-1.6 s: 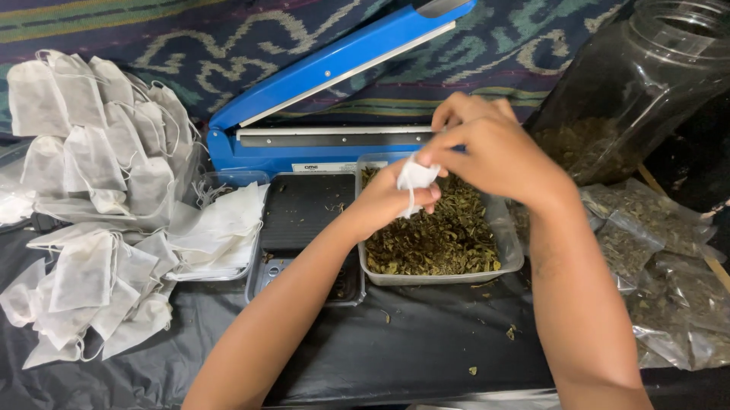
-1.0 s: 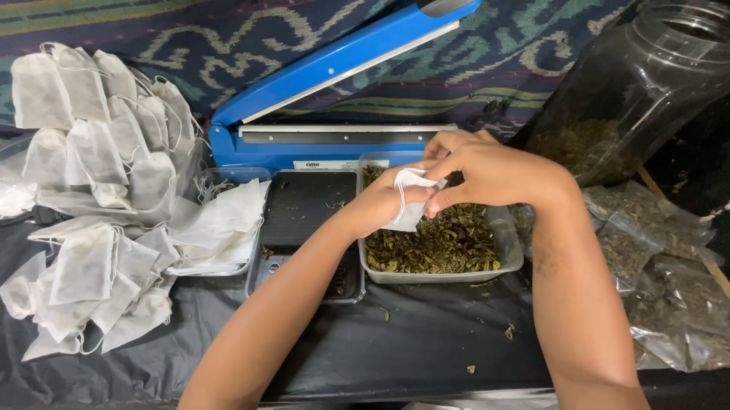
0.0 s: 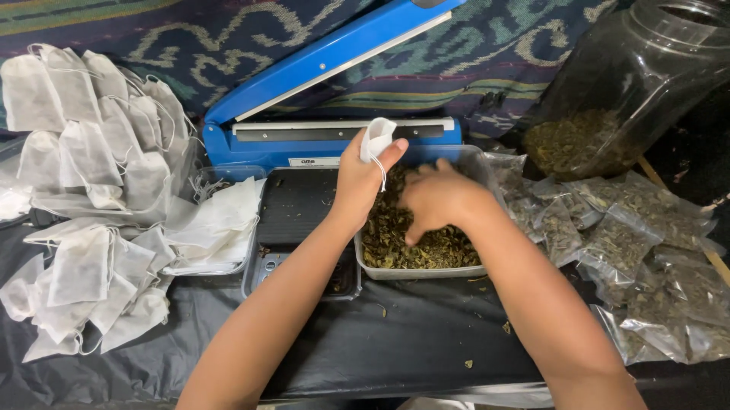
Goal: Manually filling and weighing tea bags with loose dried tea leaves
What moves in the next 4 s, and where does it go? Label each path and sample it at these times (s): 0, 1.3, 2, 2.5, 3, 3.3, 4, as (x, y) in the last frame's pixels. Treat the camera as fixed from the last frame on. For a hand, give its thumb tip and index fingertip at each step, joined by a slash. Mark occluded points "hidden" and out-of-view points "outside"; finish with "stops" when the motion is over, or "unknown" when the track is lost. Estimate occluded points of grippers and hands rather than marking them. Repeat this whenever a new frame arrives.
white drawstring tea bag: (378, 140) (422, 178) (417, 168) (413, 167) (412, 165) (413, 169) (420, 160)
left hand: (404, 143)/(391, 142) (440, 197)/(430, 182) (441, 192)/(437, 177) (437, 193)/(439, 177) (439, 195)/(436, 172) (439, 197)/(438, 174) (442, 197)/(444, 180)
right hand: (405, 244)/(406, 211) (447, 183)/(450, 169) (443, 141)/(432, 141) (428, 150)/(426, 149) (436, 142)/(434, 141) (430, 153)/(427, 151) (432, 153)/(435, 149)

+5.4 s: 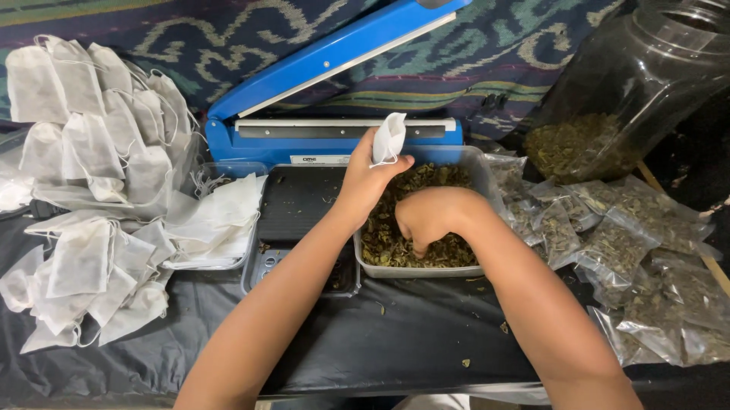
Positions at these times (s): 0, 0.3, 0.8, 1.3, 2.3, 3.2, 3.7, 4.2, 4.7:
white drawstring tea bag: (389, 140) (386, 139) (412, 161) (413, 163) (419, 176) stops
pinch of dried tea leaves: (408, 243) (412, 209) (437, 140) hidden hidden hidden hidden hidden hidden
left hand: (410, 160)/(399, 140) (403, 154)/(395, 137) (419, 173)/(417, 153) (418, 178)/(420, 157) (440, 204)/(452, 182) (437, 208)/(449, 182) (440, 210)/(450, 184) stops
right hand: (420, 259)/(417, 244) (414, 218)/(413, 213) (437, 151)/(439, 135) (432, 165)/(446, 160) (428, 173)/(424, 165) (423, 174)/(416, 175) stops

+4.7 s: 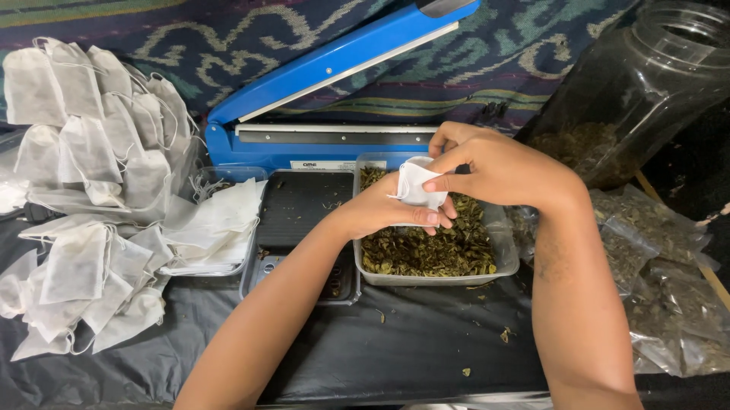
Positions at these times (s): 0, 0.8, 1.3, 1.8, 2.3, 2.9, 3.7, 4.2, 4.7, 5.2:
white drawstring tea bag: (421, 184) (419, 186) (414, 181) (413, 169) (414, 165) (417, 171) (419, 182) (402, 162) (321, 181) (311, 219)
left hand: (444, 220)/(452, 197) (441, 219)/(450, 193) (437, 213)/(447, 181) (436, 205)/(444, 176) (434, 201)/(439, 181) (437, 201)/(441, 181) (418, 178)/(426, 175) (406, 162)/(402, 142) (304, 189)/(307, 178) (314, 208)/(332, 207)
right hand: (425, 186)/(419, 181) (435, 185)/(420, 187) (440, 174)/(414, 174) (433, 163)/(431, 155) (425, 163)/(426, 148) (423, 169)/(420, 159) (428, 162)/(443, 175) (433, 147)/(424, 142) (434, 159)/(422, 142) (432, 162)/(422, 146)

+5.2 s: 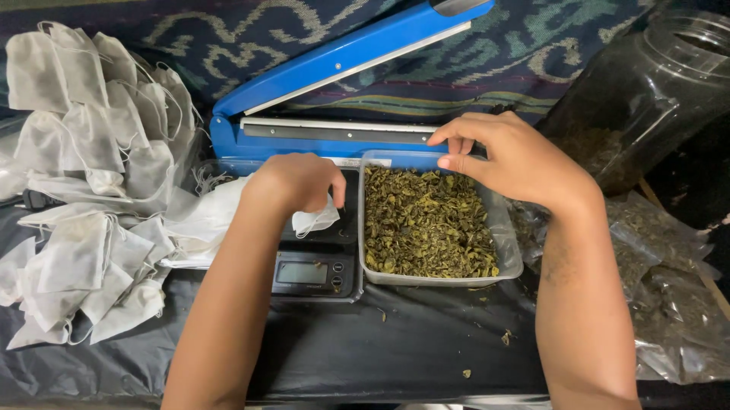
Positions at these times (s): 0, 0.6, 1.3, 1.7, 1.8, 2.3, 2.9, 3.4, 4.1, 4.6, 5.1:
white drawstring tea bag: (316, 216) (322, 166) (387, 168) (401, 177) (444, 205) (432, 197) (398, 181) (134, 71) (48, 74) (44, 74) (41, 77)
left hand: (319, 205)/(338, 205) (316, 153)/(319, 150) (375, 151)/(369, 139) (388, 162)/(385, 149) (425, 183)/(430, 155) (441, 167)/(439, 173) (421, 157)/(421, 161) (96, 40)/(111, 43) (24, 82)/(34, 75) (43, 109)/(13, 69) (77, 71)/(12, 35)
right hand: (443, 163)/(433, 147) (441, 163)/(434, 146) (432, 148)/(429, 144) (449, 141)/(452, 150) (434, 152)/(435, 159) (450, 146)/(450, 153) (463, 111)/(468, 120) (470, 93)/(468, 94) (459, 105)/(459, 104) stops

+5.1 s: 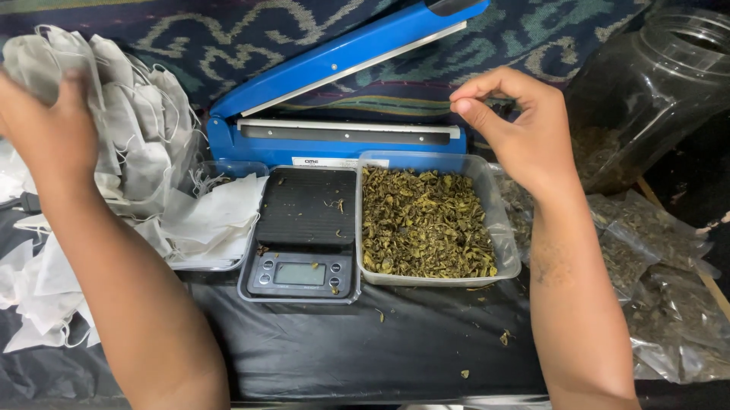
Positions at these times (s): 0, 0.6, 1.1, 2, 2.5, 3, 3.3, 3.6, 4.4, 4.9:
white drawstring tea bag: (225, 206) (234, 204) (218, 172) (381, 134) (387, 150) (384, 149) (384, 144) (384, 142) (401, 130) (404, 149)
left hand: (73, 71)/(7, 35) (245, 201)/(234, 175) (209, 149)/(192, 150) (378, 144)/(386, 137) (386, 156)/(375, 147) (373, 156)/(368, 136) (370, 151)/(365, 133) (369, 150)/(363, 130) (402, 134)/(391, 131) (403, 132)/(403, 139)
right hand: (456, 100)/(456, 100) (454, 107)/(452, 107) (460, 99)/(460, 102) (405, 140)/(418, 136) (409, 138)/(406, 134) (408, 139)/(408, 142) (408, 141)/(409, 144) (406, 142)/(401, 139) (405, 137)/(408, 139) (399, 150)/(407, 153)

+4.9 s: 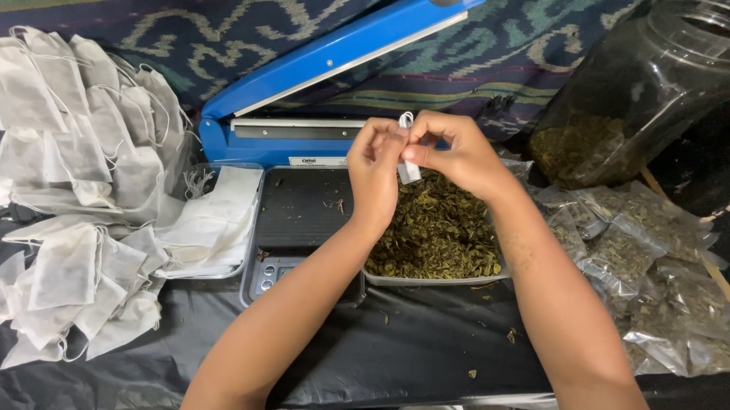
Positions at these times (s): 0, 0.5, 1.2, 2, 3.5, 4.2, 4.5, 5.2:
white drawstring tea bag: (407, 154) (414, 156) (421, 150) (404, 164) (421, 147) (435, 138) (425, 132) (412, 142)
left hand: (403, 132)/(404, 139) (401, 134)/(404, 140) (406, 139)/(388, 121) (393, 152)/(367, 109) (459, 170)/(426, 109) (438, 163)/(424, 125) (424, 158)/(400, 113) (426, 155)/(408, 102)
right hand: (400, 151)/(409, 154) (407, 147)/(415, 152) (420, 128)/(421, 135) (438, 165)/(406, 166) (440, 154)/(432, 160) (468, 129)/(447, 136) (419, 133)/(432, 146) (416, 145)/(421, 151)

